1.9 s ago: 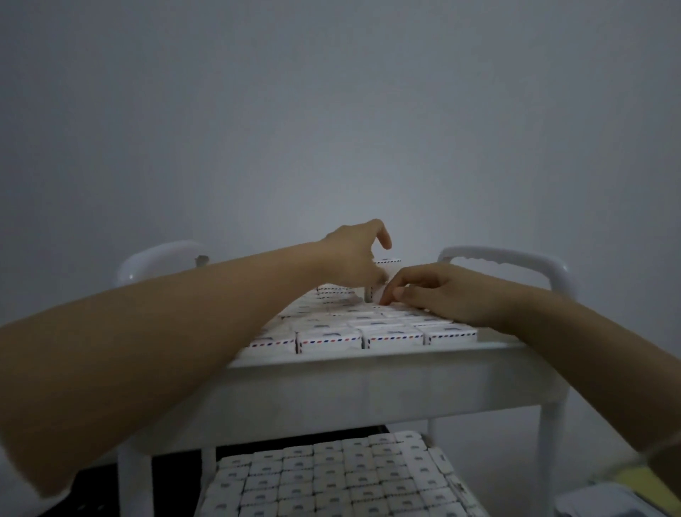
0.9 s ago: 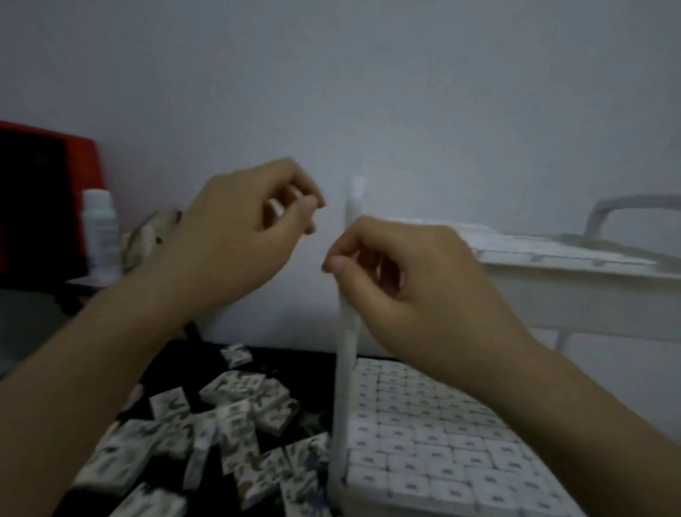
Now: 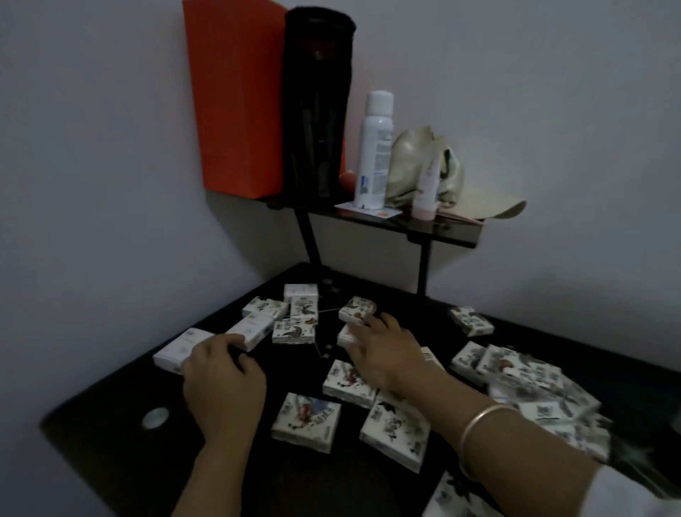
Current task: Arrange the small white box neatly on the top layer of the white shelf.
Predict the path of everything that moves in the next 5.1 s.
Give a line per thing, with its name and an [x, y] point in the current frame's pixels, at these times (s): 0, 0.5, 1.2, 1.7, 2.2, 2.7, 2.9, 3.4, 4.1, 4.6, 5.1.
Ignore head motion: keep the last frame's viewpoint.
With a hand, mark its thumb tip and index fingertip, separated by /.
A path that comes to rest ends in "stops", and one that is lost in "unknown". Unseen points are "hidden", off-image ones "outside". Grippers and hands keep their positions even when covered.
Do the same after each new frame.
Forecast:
small white box with striped edges: [249, 332] [249, 332] [292, 336] [352, 342] hidden hidden hidden hidden hidden outside hidden
small white box with striped edges: [347, 337] [358, 345] [363, 348] [422, 317] hidden hidden hidden hidden hidden hidden hidden
left hand: [239, 357]/[241, 341] [253, 330]/[237, 325] [296, 337]/[286, 302] [356, 340]/[354, 320] unknown
right hand: [349, 339]/[347, 315] [354, 341]/[357, 323] [354, 352]/[356, 323] [419, 324]/[403, 288] unknown

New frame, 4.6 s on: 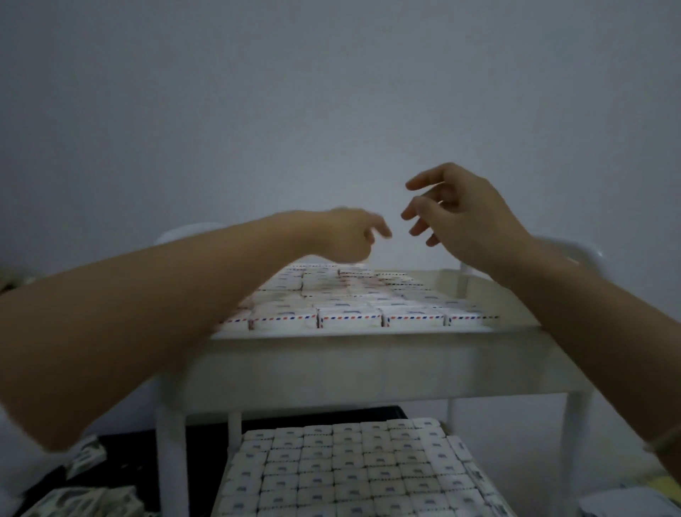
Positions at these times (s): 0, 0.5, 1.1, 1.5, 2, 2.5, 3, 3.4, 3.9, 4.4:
small white box with striped edges: outside outside outside outside outside outside outside outside [304, 187] [359, 195]
small white box with striped edges: outside outside outside outside outside outside outside [55, 299] [400, 209] [392, 248]
left hand: [359, 241]/[391, 237] outside outside outside outside outside outside outside [320, 185]/[317, 162] [373, 194]/[358, 173]
right hand: [417, 194]/[407, 184] outside outside outside outside outside outside [66, 300]/[74, 290] [401, 197]/[396, 172] [386, 247]/[382, 223]

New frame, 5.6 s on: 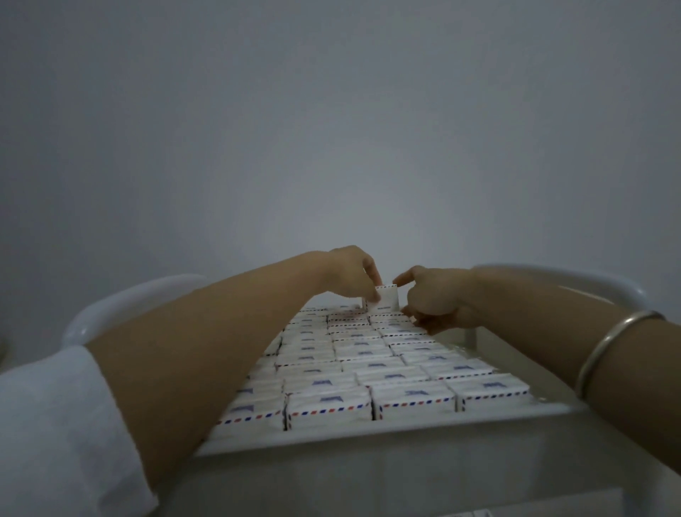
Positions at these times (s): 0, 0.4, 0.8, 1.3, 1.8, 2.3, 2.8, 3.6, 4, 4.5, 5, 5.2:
small white box with striped edges: hidden hidden hidden hidden hidden hidden outside outside outside [346, 313] [404, 204] [406, 196]
small box with ink figure pattern: hidden hidden hidden hidden outside outside outside outside outside [474, 364] [466, 276] [450, 237]
left hand: [382, 297]/[380, 285] [371, 267]/[375, 268] [276, 279]/[313, 295] outside outside outside outside outside outside [361, 263]/[351, 246] [386, 200]/[387, 195] [386, 203]/[385, 209]
right hand: [412, 300]/[394, 287] [424, 308]/[394, 300] [316, 267]/[297, 248] outside outside outside outside outside outside [489, 327]/[418, 272] [403, 203]/[409, 250] [400, 192]/[408, 213]

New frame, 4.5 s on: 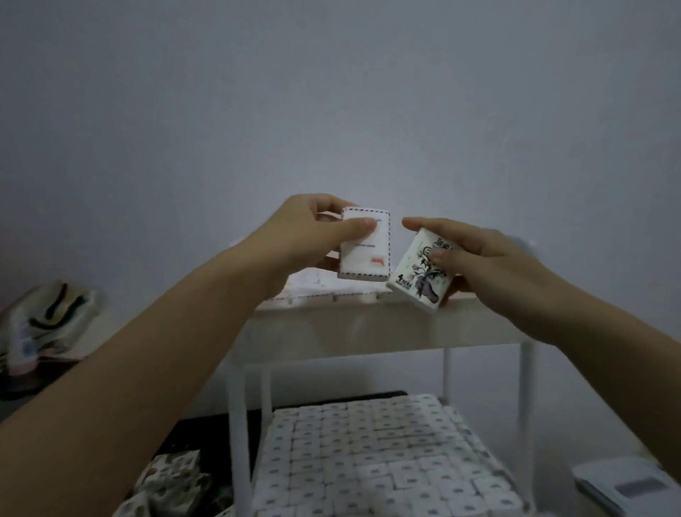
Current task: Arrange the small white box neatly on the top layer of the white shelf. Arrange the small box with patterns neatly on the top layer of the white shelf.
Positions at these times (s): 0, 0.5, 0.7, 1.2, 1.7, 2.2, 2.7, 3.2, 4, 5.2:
small white box with striped edges: [365, 244] [396, 193] [399, 187] [390, 239] [385, 254] [386, 263] [386, 269] hidden hidden hidden
small box with ink figure pattern: [425, 270] [435, 238] [429, 216] [426, 249] [422, 261] [422, 266] [431, 255] [468, 292] [470, 292] hidden
left hand: [372, 221]/[366, 215] [386, 190]/[386, 187] [386, 192]/[385, 197] [364, 262]/[379, 261] [362, 256]/[387, 267] [361, 256]/[387, 264] [371, 268]/[382, 262] [429, 255]/[448, 268] [399, 260]/[431, 255] outside
right hand: [431, 251]/[398, 225] [395, 192]/[400, 223] [395, 185]/[401, 199] [387, 240]/[395, 226] [384, 258]/[382, 245] [381, 244]/[380, 254] [388, 224]/[388, 236] [440, 264]/[433, 282] [456, 293]/[454, 289] outside

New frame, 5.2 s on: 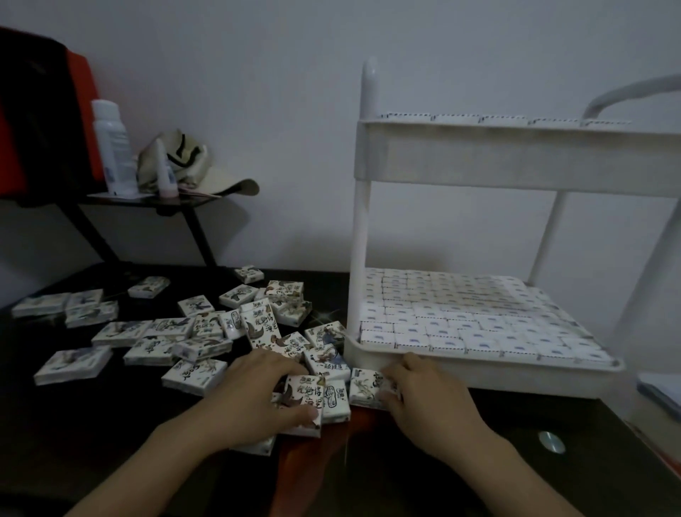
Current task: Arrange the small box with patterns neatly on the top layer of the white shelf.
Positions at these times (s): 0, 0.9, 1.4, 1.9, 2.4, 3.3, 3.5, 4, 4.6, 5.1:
small box with brown pattern and calligraphy: [303, 403] [412, 318] [624, 18] [561, 49] [556, 43] [640, 117] [648, 127] hidden hidden hidden
small box with green plant pattern: [371, 388] [494, 319] [680, 27] [577, 128] [628, 91] outside outside [624, 117] hidden hidden
left hand: [323, 416]/[315, 371] [423, 312]/[442, 290] outside [576, 29]/[586, 3] [572, 21]/outside [657, 122]/[659, 113] [649, 124]/[650, 127] [665, 98]/[646, 113] [580, 29]/[607, 34] [289, 359]/[306, 360]
right hand: [373, 379]/[375, 358] [501, 316]/[492, 288] outside/[659, 51] [577, 125]/[580, 145] [638, 75]/[637, 84] outside outside [610, 119]/[598, 109] [639, 66]/[609, 71] [349, 355]/[322, 345]

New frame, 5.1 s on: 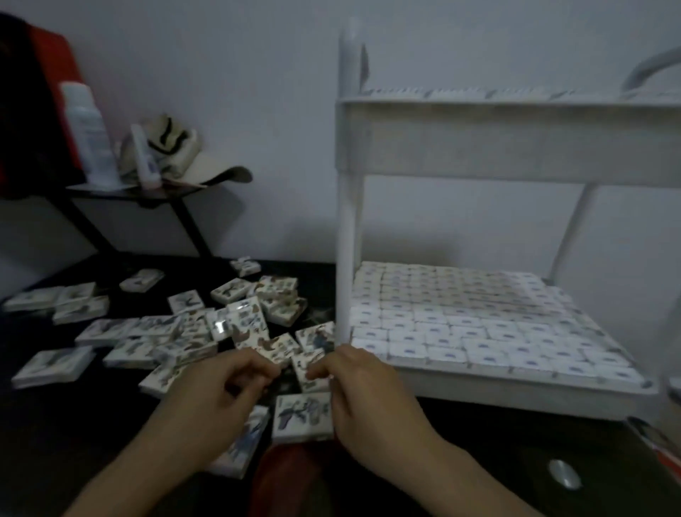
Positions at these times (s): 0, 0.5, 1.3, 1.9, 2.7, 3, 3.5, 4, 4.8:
small box with red and blue figure pattern: [243, 441] [234, 436] [266, 431] [575, 60] outside [609, 29] [625, 83] hidden hidden
small box with dark figure pattern: [303, 417] [297, 422] [344, 420] outside outside [656, 75] hidden hidden hidden
left hand: [266, 373]/[283, 376] [263, 428]/[250, 369] [288, 448]/[290, 395] [573, 144]/[561, 80] outside/[618, 7] outside/[601, 24] [625, 87]/[637, 72] [608, 33]/[618, 46] [254, 366]/[271, 348]
right hand: [331, 371]/[302, 359] [298, 413]/[321, 379] [351, 432]/[348, 409] outside/[677, 165] [659, 52]/[679, 14] [629, 100]/[617, 89] [659, 75]/[629, 89] [670, 8]/[639, 15] [301, 379]/[288, 340]

